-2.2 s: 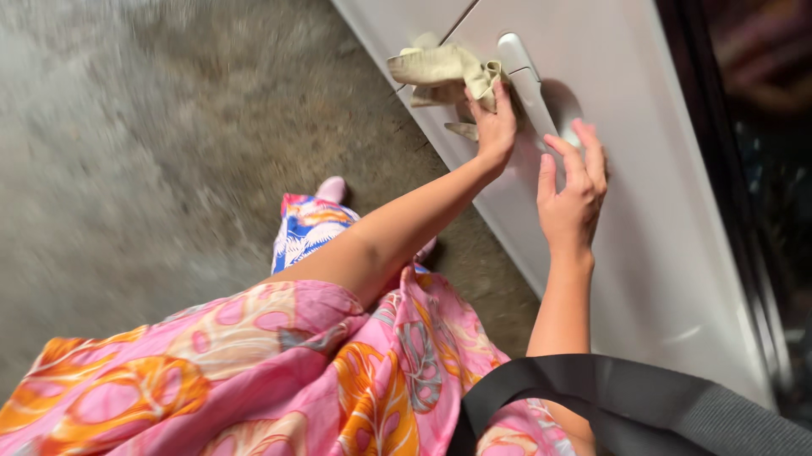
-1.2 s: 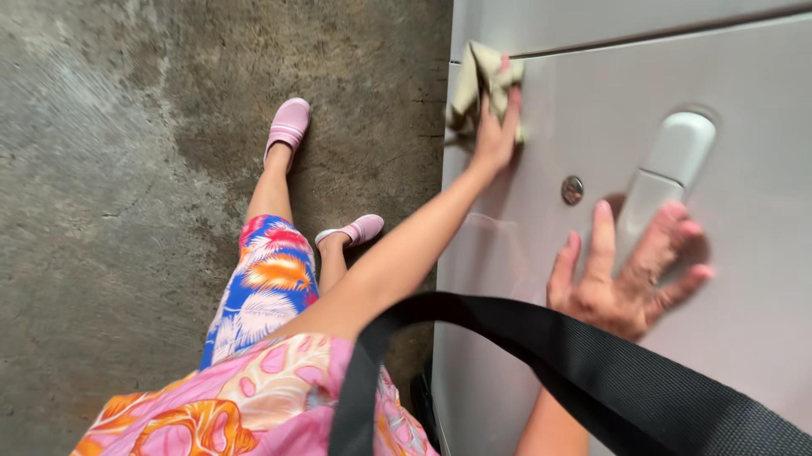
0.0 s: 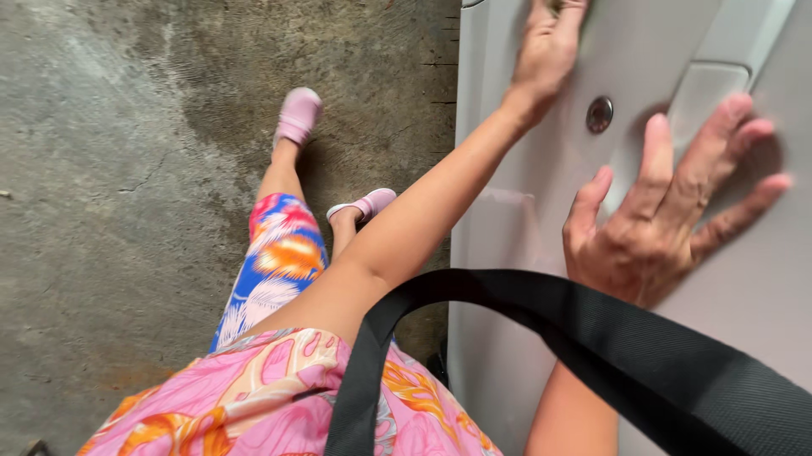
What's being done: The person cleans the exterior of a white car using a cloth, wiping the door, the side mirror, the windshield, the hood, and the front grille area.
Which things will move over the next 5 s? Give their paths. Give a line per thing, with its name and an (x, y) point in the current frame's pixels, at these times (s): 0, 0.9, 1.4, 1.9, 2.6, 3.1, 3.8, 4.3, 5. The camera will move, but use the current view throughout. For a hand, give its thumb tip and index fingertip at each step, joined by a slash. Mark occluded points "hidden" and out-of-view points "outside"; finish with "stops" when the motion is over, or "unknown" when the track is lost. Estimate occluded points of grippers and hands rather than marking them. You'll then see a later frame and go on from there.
pale yellow cleaning cloth: (558, 10) (555, 2) (566, 37) (461, 153) (463, 186) (488, 89) (486, 138) (508, 156) (506, 175)
left hand: outside (594, 41)/(595, 29) (566, 53)/(566, 55) (483, 168)/(480, 157) (463, 194)/(457, 177) (497, 145)/(490, 109) (494, 221)/(501, 173) (455, 153)/(513, 160) (406, 162)/(432, 169)
right hand: (609, 197)/(650, 136) (715, 18)/outside (695, 47)/(711, 0) (606, 79)/(589, 59) (473, 217)/(467, 204) (496, 231)/(491, 215) (561, 210)/(557, 189) (515, 184)/(522, 137) (489, 217)/(495, 201)

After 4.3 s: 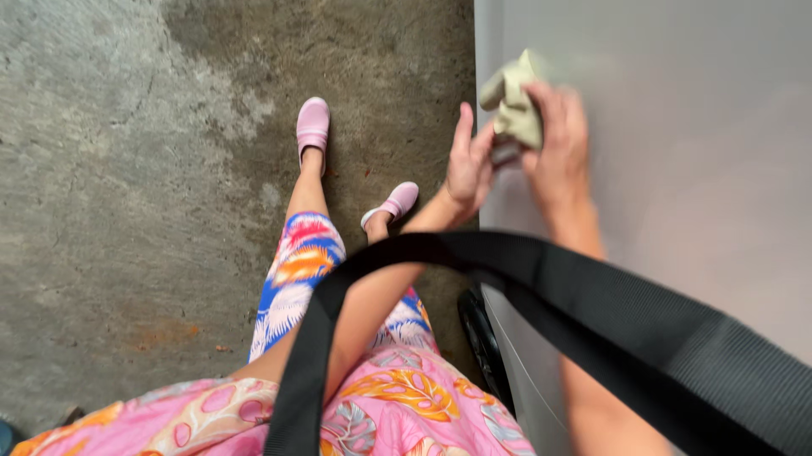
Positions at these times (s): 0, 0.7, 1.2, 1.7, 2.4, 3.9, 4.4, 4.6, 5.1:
pale yellow cleaning cloth: (515, 101) (521, 117) (501, 98) (515, 142) (650, 52) (680, 289) (739, 140) (618, 222) (556, 168)
left hand: (463, 107)/(523, 103) (417, 124)/(444, 126) (369, 148)/(390, 149) (376, 123)/(397, 126) (408, 83)/(431, 88) unknown
right hand: (525, 128)/(526, 80) (508, 163)/(513, 146) (521, 130)/(497, 100) (515, 196)/(519, 177) (658, 107)/(665, 74) (664, 269)/(675, 265) (691, 104)/(710, 94) (598, 178)/(604, 186) (536, 204)/(535, 184)

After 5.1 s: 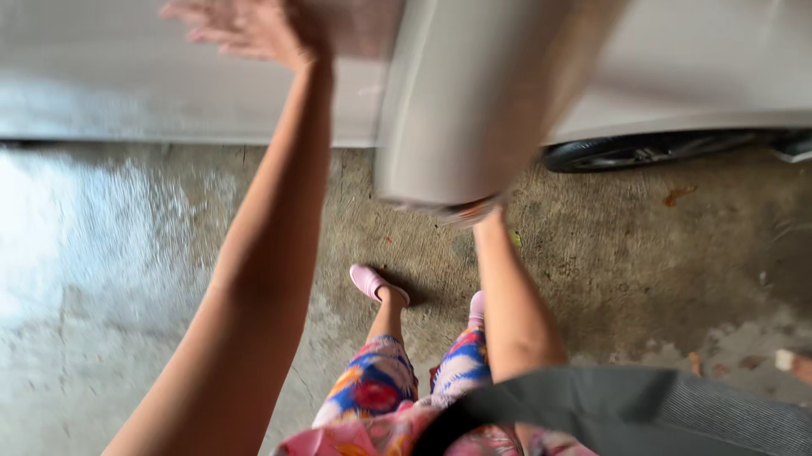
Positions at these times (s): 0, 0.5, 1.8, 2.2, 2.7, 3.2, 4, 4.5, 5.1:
pale yellow cleaning cloth: (490, 134) (461, 170) outside outside outside outside outside outside outside
left hand: (322, 6)/outside (301, 52)/(270, 38) outside outside outside/(152, 15) (414, 118)/(370, 93) outside unknown
right hand: (523, 151)/(506, 151) (487, 167)/(477, 162) (807, 234)/outside outside outside outside outside outside outside

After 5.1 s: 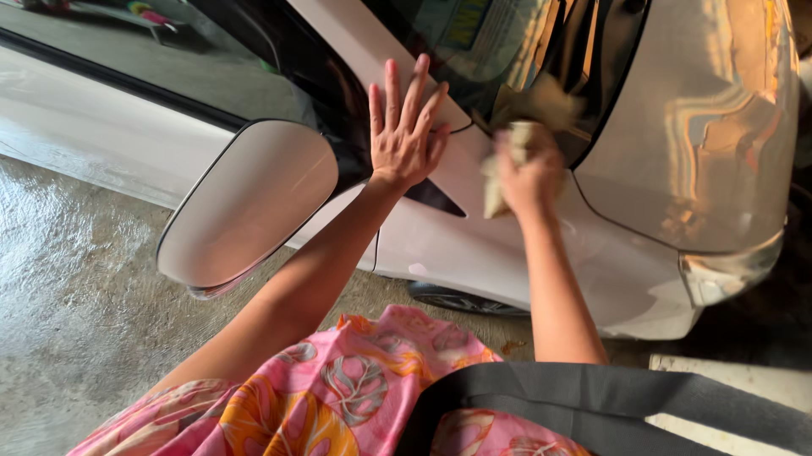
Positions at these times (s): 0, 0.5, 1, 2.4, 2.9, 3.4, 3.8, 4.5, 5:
pale yellow cleaning cloth: (527, 139) (544, 51) (519, 41) outside outside outside outside outside outside
left hand: (441, 123)/(442, 81) (440, 111)/(439, 63) (451, 98)/(437, 39) outside outside outside outside outside outside
right hand: (506, 135)/(523, 132) (517, 18)/outside (513, 76)/(509, 45) outside outside outside outside outside outside

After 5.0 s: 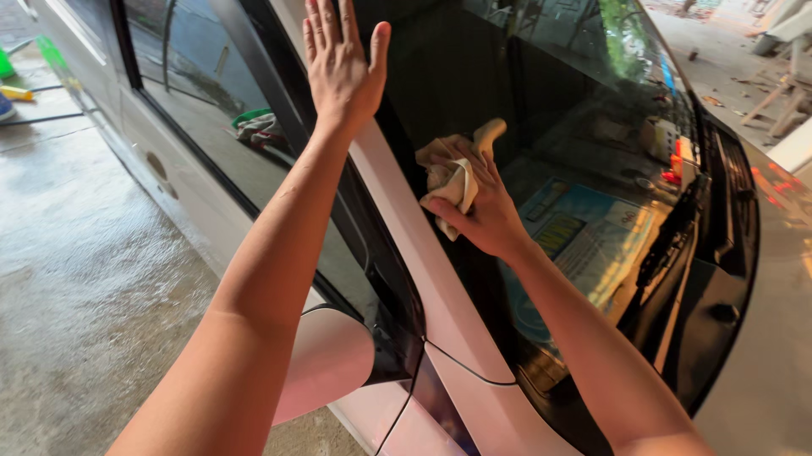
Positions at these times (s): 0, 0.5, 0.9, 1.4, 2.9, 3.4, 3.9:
pale yellow cleaning cloth: (457, 175) (540, 137) (519, 272) (582, 230) (518, 387) (578, 403) (510, 451)
left hand: (383, 29)/outside (392, 45)/(348, 9) (393, 42)/outside (501, 216)/(505, 155) unknown
right hand: (428, 202)/(447, 151) (511, 133)/(529, 130) (489, 275)/(500, 251) (568, 224)/(574, 220) (503, 392)/(498, 391) (572, 394)/(583, 408) (476, 434)/(509, 418)

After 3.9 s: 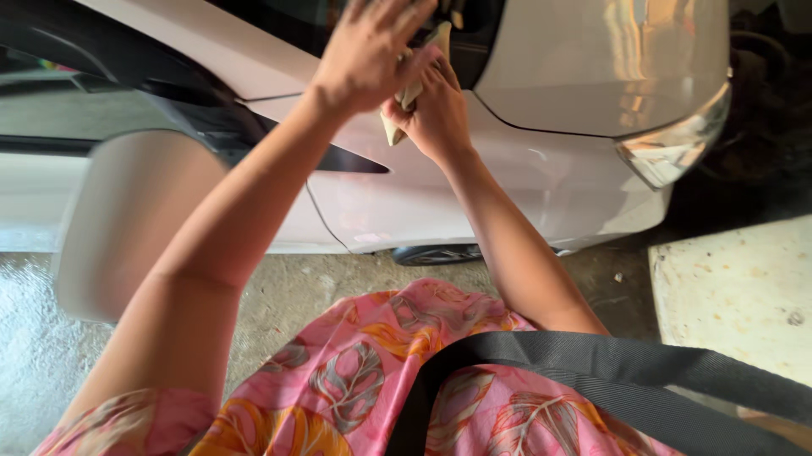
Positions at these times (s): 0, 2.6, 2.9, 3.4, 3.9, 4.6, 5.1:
pale yellow cleaning cloth: (416, 82) (433, 197) (388, 233) (513, 254) (563, 175) (645, 173) (657, 103)
left hand: (428, 46)/outside (418, 118)/(430, 102) (506, 227)/(552, 231) (490, 227)/(522, 218) (526, 228)/(552, 203) (534, 174)/(564, 152) (533, 161)/(559, 128)
right hand: (383, 95)/(396, 59) (412, 217)/(397, 190) (395, 258)/(377, 238) (499, 267)/(497, 251) (527, 207)/(535, 190) (618, 182)/(643, 156) (630, 108)/(648, 94)

